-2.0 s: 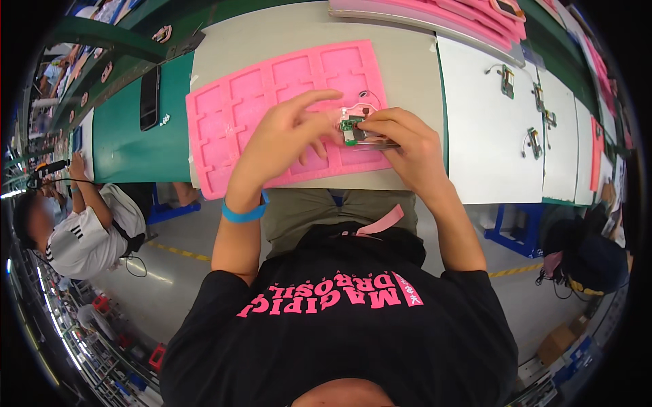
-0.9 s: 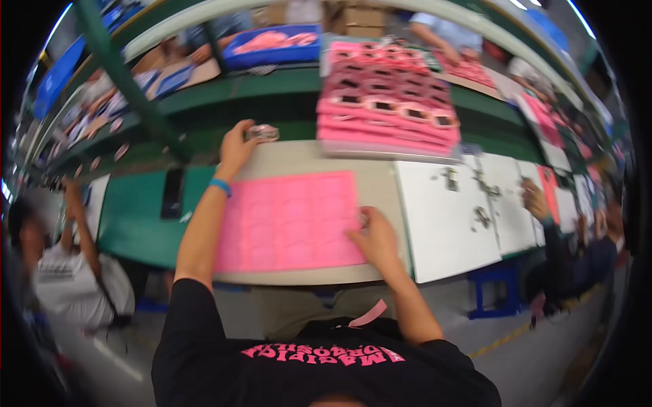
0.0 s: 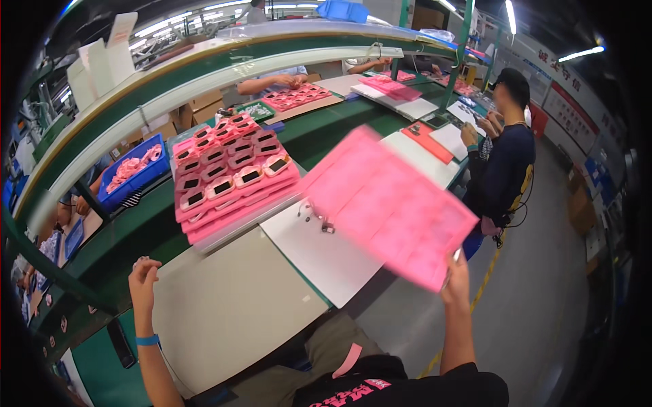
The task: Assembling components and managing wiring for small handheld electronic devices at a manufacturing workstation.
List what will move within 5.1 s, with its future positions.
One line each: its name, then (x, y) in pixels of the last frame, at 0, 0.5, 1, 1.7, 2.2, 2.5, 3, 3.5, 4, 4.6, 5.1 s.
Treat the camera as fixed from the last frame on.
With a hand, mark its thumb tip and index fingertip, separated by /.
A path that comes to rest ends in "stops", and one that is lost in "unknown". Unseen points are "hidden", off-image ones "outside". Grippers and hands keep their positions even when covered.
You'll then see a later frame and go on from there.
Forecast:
pink device shell with installed board: (130, 228) (113, 190) stops
empty pink foam tray: (387, 209) (390, 89) (396, 89) (396, 89) (396, 89) (396, 89) (396, 89) hidden hidden hidden hidden
pink foam tray of screen shells: (232, 173) (232, 173) (232, 173) (232, 182) (223, 231) (223, 237) stops
metal tweezers: (457, 254) (375, 186) (309, 139) (295, 142) (296, 190) (318, 174) (355, 148) (339, 184) (320, 225) (319, 240) (316, 243)
green circuit board with battery: (328, 227) (328, 227) (328, 227) (328, 227) (328, 227) (328, 227) (355, 189) (290, 320) (271, 285) (265, 264) (268, 263)
pink shell with screen: (276, 165) (276, 165) (276, 165) (286, 170) (290, 215) stops
pink shell with screen: (249, 177) (249, 177) (249, 177) (256, 185) (249, 238) (244, 226) stops
pink shell with screen: (220, 187) (220, 187) (220, 187) (223, 198) (206, 259) stops
left hand: (154, 269)/(157, 264) (175, 262)/(178, 258) (170, 222)/(173, 220) (162, 213)/(168, 214) (132, 276)/(141, 278) (131, 295)/(134, 293) (310, 275)/(312, 267) (299, 268)/(308, 274) (295, 228)/(300, 240) (291, 221)/(285, 222) (289, 222)/(285, 221)
right hand: (442, 249)/(441, 239) (386, 102)/(384, 99) (308, 144)/(304, 149) (288, 148)/(286, 149) (290, 195)/(287, 198) (348, 163)/(351, 159) (349, 174)/(350, 168) (319, 252)/(316, 256) (319, 230)/(306, 226) (318, 233)/(309, 244) (313, 238)/(311, 248)

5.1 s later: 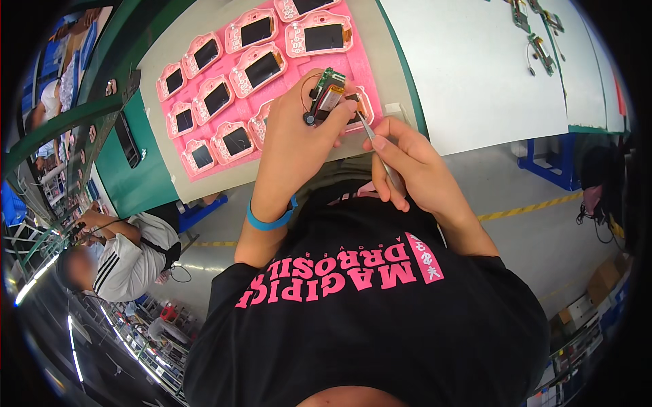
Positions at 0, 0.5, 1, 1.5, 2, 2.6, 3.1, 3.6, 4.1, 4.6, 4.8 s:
metal tweezers: (377, 148) (374, 140) (376, 140) (377, 138) (378, 138) (394, 136) (374, 121) (380, 102) (380, 112) (402, 84) (428, 77)
green circuit board with battery: (326, 96) (332, 125) (332, 126) (332, 126) (334, 127) (352, 118) (345, 114) (345, 101) (347, 109) (336, 109) (243, 82)
pink shell with screen: (352, 108) (352, 108) (352, 108) (352, 108) (352, 108) (354, 112) (345, 102) (338, 105) (344, 110) (330, 111) (237, 85)
left hand: (348, 108)/(344, 95) (346, 132)/(349, 117) (347, 132)/(349, 123) (348, 133)/(352, 131) (350, 133)/(351, 126) (367, 124)/(366, 119) (328, 120)/(344, 97) (330, 120)/(327, 69) (343, 126)/(329, 78) (334, 127)/(311, 74) (238, 109)/(210, 65)
right hand: (376, 139)/(368, 148) (381, 154)/(382, 156) (390, 152)/(391, 156) (392, 151)/(393, 154) (391, 155)/(393, 156) (403, 155)/(399, 149) (370, 133)/(362, 113) (370, 114)/(363, 96) (376, 120)/(368, 105) (393, 103)/(394, 82) (408, 92)/(407, 82)

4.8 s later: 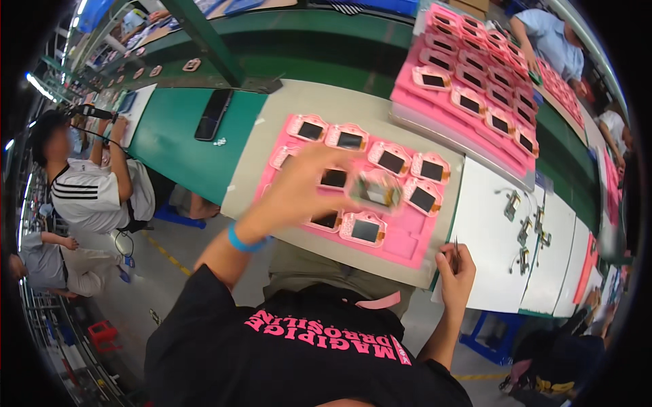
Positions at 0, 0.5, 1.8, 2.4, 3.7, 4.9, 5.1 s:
metal tweezers: (455, 254) hidden hidden hidden (370, 268) (371, 260) (374, 256)
green circuit board with battery: (375, 190) (312, 68) (270, 73) (270, 73) (270, 73) (270, 73) hidden
pink shell with screen: (375, 190) (312, 68) (270, 73) (270, 73) (270, 73) (270, 73) hidden
green circuit board with battery: hidden hidden (309, 247) (336, 234) (362, 217) (352, 236) (361, 232)
left hand: (353, 202)/(367, 159) (305, 74)/(303, 55) (311, 254)/(324, 255) (342, 243)/(345, 239) (370, 230)/(369, 215) (353, 245)/(360, 243) (361, 241)/(367, 235)
right hand: (438, 257)/(441, 251) (512, 221)/(519, 218) (342, 295)/(348, 269) (396, 273)/(389, 260) (375, 262)/(364, 266) (374, 273)/(374, 273) (376, 274)/(376, 271)

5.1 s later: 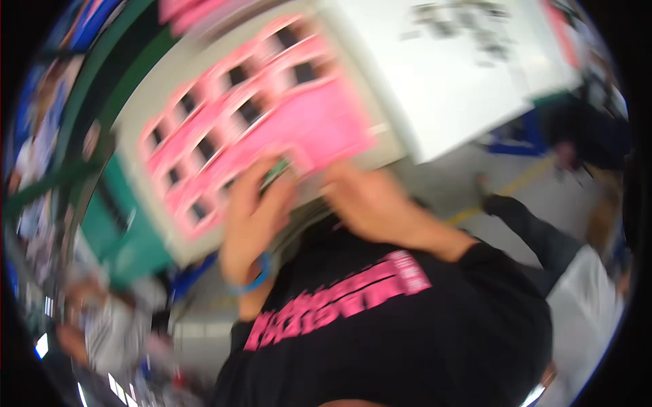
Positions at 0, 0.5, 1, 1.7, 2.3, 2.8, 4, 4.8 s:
metal tweezers: (309, 182) (309, 165) (311, 162) (314, 157) hidden hidden (327, 191) (286, 202)
green circuit board with battery: (275, 173) (301, 189) (293, 188) (276, 173) (251, 190) (129, 86) hidden (87, 172)
pink shell with screen: (281, 162) (285, 160) (297, 171) (292, 160) (265, 177) (135, 82) hidden (87, 172)
green circuit board with battery: hidden (422, 20) (422, 20) (422, 20) (422, 20) (427, 21) (220, 200) (224, 179)
left hand: (282, 181)/(285, 169) (297, 159)/(306, 163) (276, 150)/(292, 121) (294, 176)/(279, 133) (266, 188)/(234, 141) (140, 92)/(122, 86) (228, 192)/(243, 206) (240, 182)/(229, 170)
right hand: (331, 193)/(328, 190) (334, 181)/(333, 178) (320, 178)/(303, 170) (319, 161)/(307, 152) (386, 84)/(382, 78) (432, 24)/(436, 15) (317, 202)/(302, 195) (276, 200)/(274, 201)

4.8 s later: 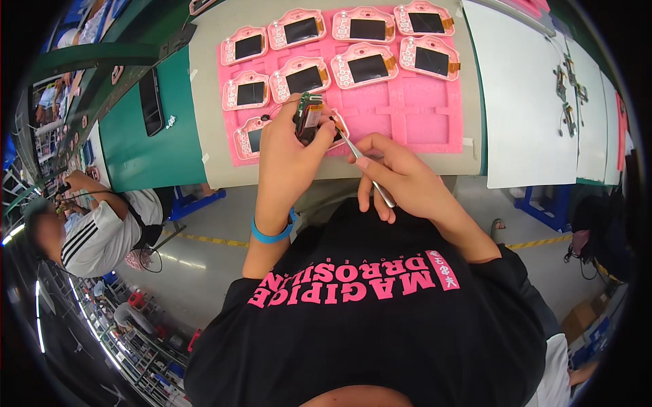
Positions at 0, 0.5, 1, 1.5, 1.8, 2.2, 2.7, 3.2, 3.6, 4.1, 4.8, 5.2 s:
metal tweezers: (367, 169) (356, 152) (352, 156) (366, 141) (369, 139) (362, 157) (355, 153) (355, 148) (352, 149) (353, 150) (357, 158) (406, 144)
green circuit board with battery: (309, 117) (302, 121) (309, 148) (319, 108) (319, 105) (310, 111) (306, 119) (312, 117) (309, 122) (312, 145) (317, 143) (366, 134)
pink shell with screen: (331, 128) (331, 128) (331, 128) (331, 128) (331, 128) (331, 128) (331, 128) (331, 128) (331, 128) (331, 128) (330, 135) (364, 133)
left hand: (330, 127)/(321, 110) (322, 134)/(317, 118) (321, 153)/(326, 146) (344, 114)/(323, 94) (340, 113)/(321, 95) (332, 117)/(317, 99) (330, 125)/(318, 107) (333, 126)/(320, 104) (328, 130)/(318, 111) (323, 150)/(329, 143) (334, 142)/(338, 138) (336, 131)/(345, 112)
right hand: (360, 162)/(353, 162) (355, 158)/(356, 166) (361, 166)/(361, 167) (377, 148)/(370, 154) (376, 148)/(370, 155) (356, 147)/(355, 156) (355, 153)/(357, 163) (357, 152)/(360, 163) (356, 158)/(359, 165) (362, 168)/(366, 170) (367, 171)/(370, 172) (403, 151)/(398, 136)

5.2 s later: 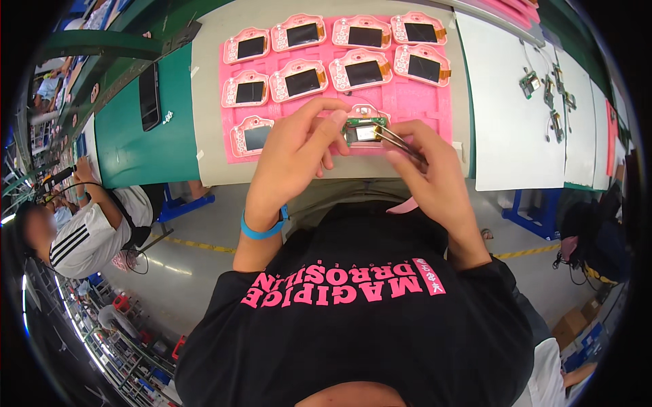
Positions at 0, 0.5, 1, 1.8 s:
metal tweezers: (399, 146) (376, 129) (531, 114) (542, 125)
green circuit board with battery: (364, 131) (356, 129) (269, 43) outside
pink shell with screen: (364, 128) (357, 127) (269, 44) outside
green circuit board with battery: hidden (562, 119) (562, 119) (543, 127)
left hand: (333, 131)/(343, 114) (348, 153)/(351, 107) (256, 67)/(247, 35) (348, 230)/(369, 201)
right hand: (397, 152)/(392, 138) (375, 139)/(370, 121) (513, 106)/(513, 107) (519, 126)/(526, 128)

